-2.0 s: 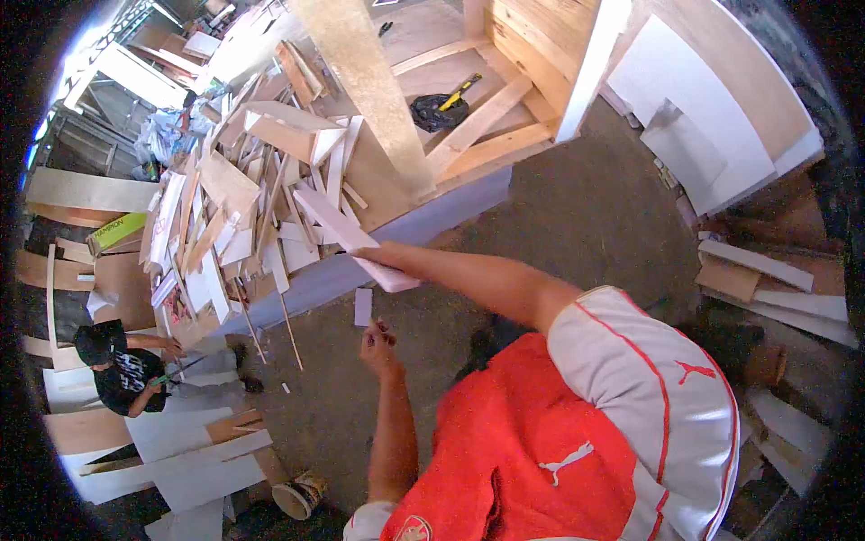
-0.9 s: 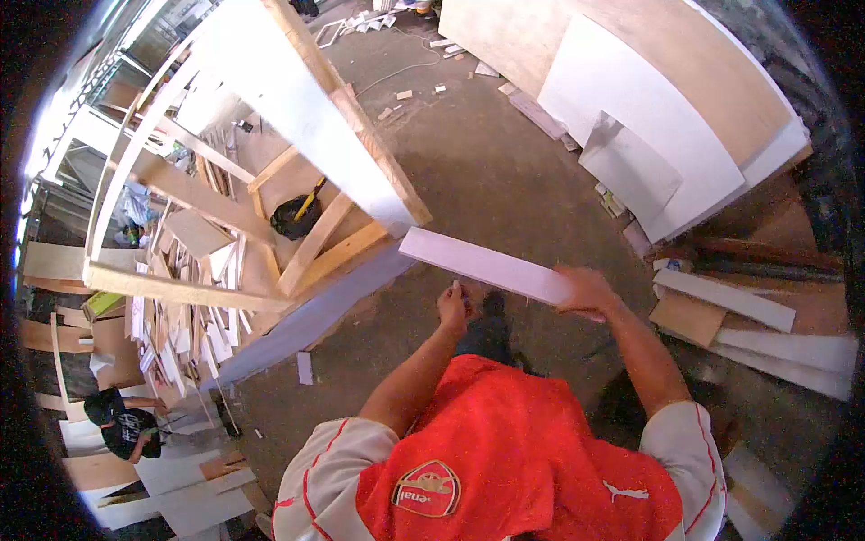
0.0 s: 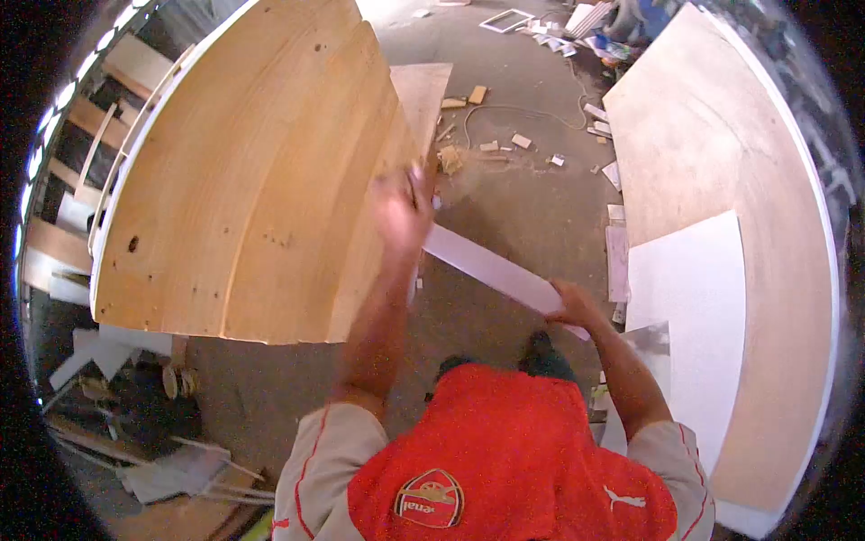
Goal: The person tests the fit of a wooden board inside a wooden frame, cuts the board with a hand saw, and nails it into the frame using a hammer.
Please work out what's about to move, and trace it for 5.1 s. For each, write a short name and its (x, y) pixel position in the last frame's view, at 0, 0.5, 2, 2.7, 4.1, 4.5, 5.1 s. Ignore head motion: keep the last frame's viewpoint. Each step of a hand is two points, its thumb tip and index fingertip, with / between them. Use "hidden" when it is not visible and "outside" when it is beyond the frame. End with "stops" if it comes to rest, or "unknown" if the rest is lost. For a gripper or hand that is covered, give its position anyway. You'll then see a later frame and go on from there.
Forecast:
short white board: (503, 276) (492, 233) (477, 221) (443, 223) hidden hidden (402, 285)
left hand: (416, 175)/(411, 184) (250, 28)/(230, 25) (219, 24)/(204, 25) (217, 32)/(200, 32) unknown
right hand: (547, 318)/(549, 287) (546, 237)/(536, 214) (528, 198)/(510, 186) (460, 209)/(445, 191) unknown

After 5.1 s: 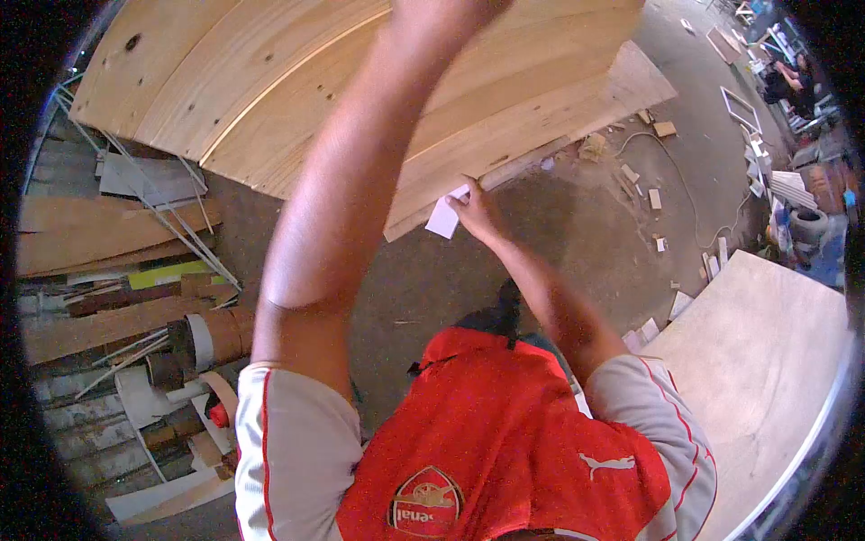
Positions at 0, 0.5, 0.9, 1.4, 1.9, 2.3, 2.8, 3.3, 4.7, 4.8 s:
short white board: (449, 210) (494, 119) stops
yellow-handled hammer: hidden hidden hidden (430, 81) (430, 81) (430, 81) (430, 81) (430, 81) (407, 76) (395, 72)
small bunch of nails: hidden (395, 258) (291, 245) (298, 188) (362, 158) (403, 158) (450, 171) (439, 174) hidden hidden
left hand: outside (378, 242)/(389, 258) (281, 234)/(290, 246) (288, 176)/(291, 183) (368, 119)/(375, 97) (370, 125)/(385, 102) (370, 127)/(386, 104) (388, 124)/(398, 111) (384, 101)/(391, 100) (383, 104)/(389, 102)
right hand: (448, 195)/(460, 181) (402, 243)/(398, 244) (291, 235)/(295, 237) (307, 181)/(309, 183) (364, 151)/(366, 154) (405, 151)/(406, 155) (449, 163)/(454, 170) (440, 167)/(443, 172) (397, 75)/(408, 76) (384, 72)/(397, 77)

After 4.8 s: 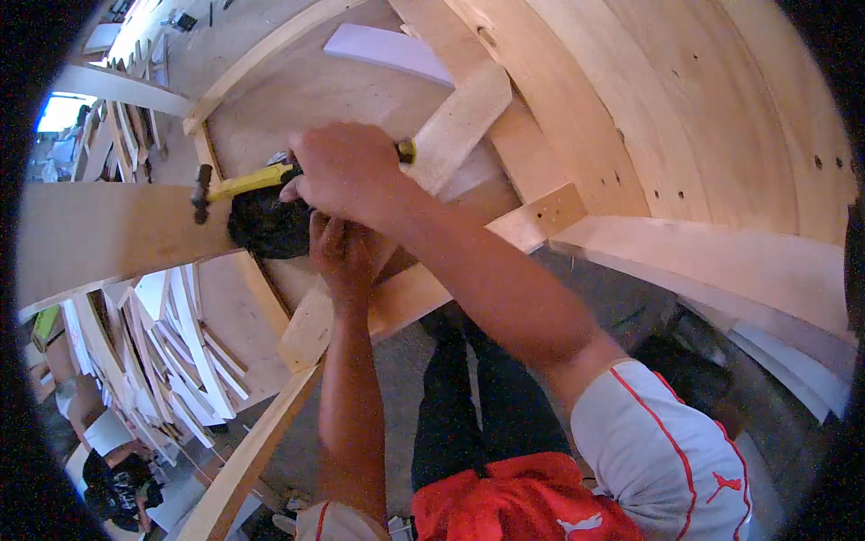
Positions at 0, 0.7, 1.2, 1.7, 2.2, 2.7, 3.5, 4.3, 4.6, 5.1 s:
yellow-handled hammer: (291, 172) (532, 205) (531, 189) (541, 172) (538, 176) (536, 181) (535, 173) (524, 143) (522, 141) (542, 158)
small bunch of nails: hidden hidden (479, 105) (481, 93) (491, 90) (492, 87) (494, 94) (494, 99) (494, 100) hidden
left hand: (355, 213)/(351, 204) (461, 96)/(452, 94) (488, 104)/(481, 103) (487, 94)/(481, 95) (495, 89)/(486, 90) (496, 87)/(487, 87) (496, 95)/(491, 89) (493, 102)/(494, 94) (494, 103)/(494, 95) (481, 105)/(464, 74)
right hand: (289, 192)/(307, 165) (512, 265)/(520, 249) (514, 247)/(522, 233) (523, 225)/(531, 212) (523, 233)/(531, 217) (523, 238)/(530, 220) (528, 226)/(545, 199) (527, 203)/(543, 156) (524, 203)/(539, 161) (535, 215)/(557, 171)

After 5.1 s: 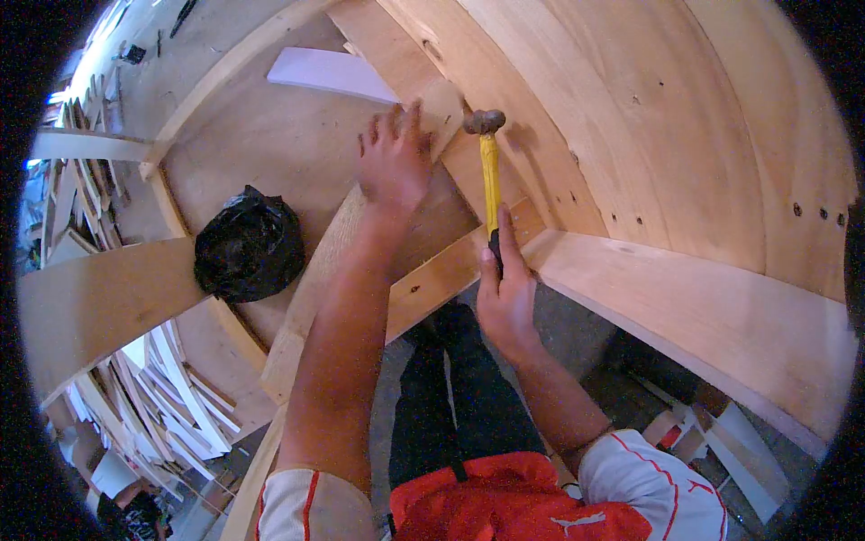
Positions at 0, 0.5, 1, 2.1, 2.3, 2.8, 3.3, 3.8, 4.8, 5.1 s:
yellow-handled hammer: (492, 189) (480, 172) (477, 174) (433, 157) (439, 156) (443, 149) (485, 167) (471, 175) (466, 171) (459, 170)
left hand: (428, 133)/(409, 102) (414, 133)/(394, 120) (415, 133)/(401, 123) (386, 139)/(367, 128) (402, 155)/(395, 147) (386, 141)/(382, 159) stops
right hand: (487, 249)/(508, 203) (478, 235)/(497, 186) (480, 233)/(494, 188) (447, 194)/(446, 167) (450, 202)/(454, 174) (458, 199)/(464, 154) (483, 226)/(494, 182) (474, 233)/(486, 192) (479, 231)/(488, 189) (474, 228)/(485, 185)

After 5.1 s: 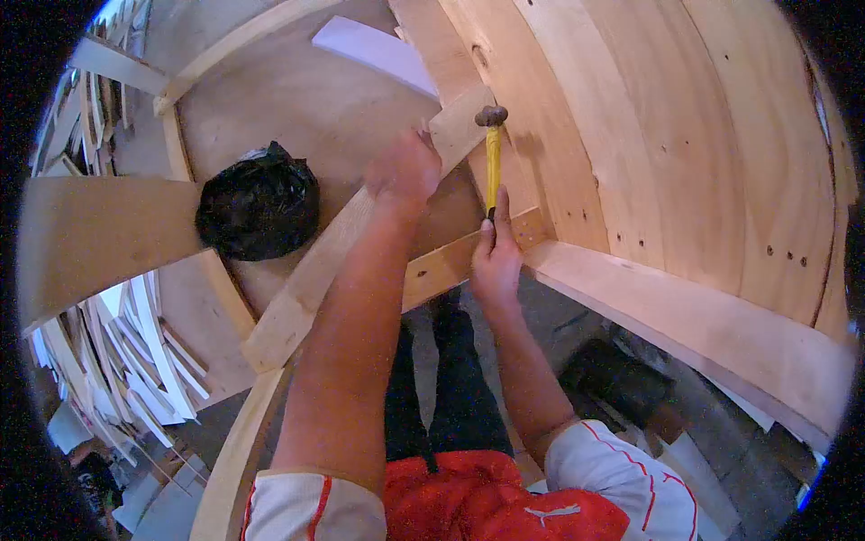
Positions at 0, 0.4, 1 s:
yellow-handled hammer: (492, 172) (513, 175) (505, 179)

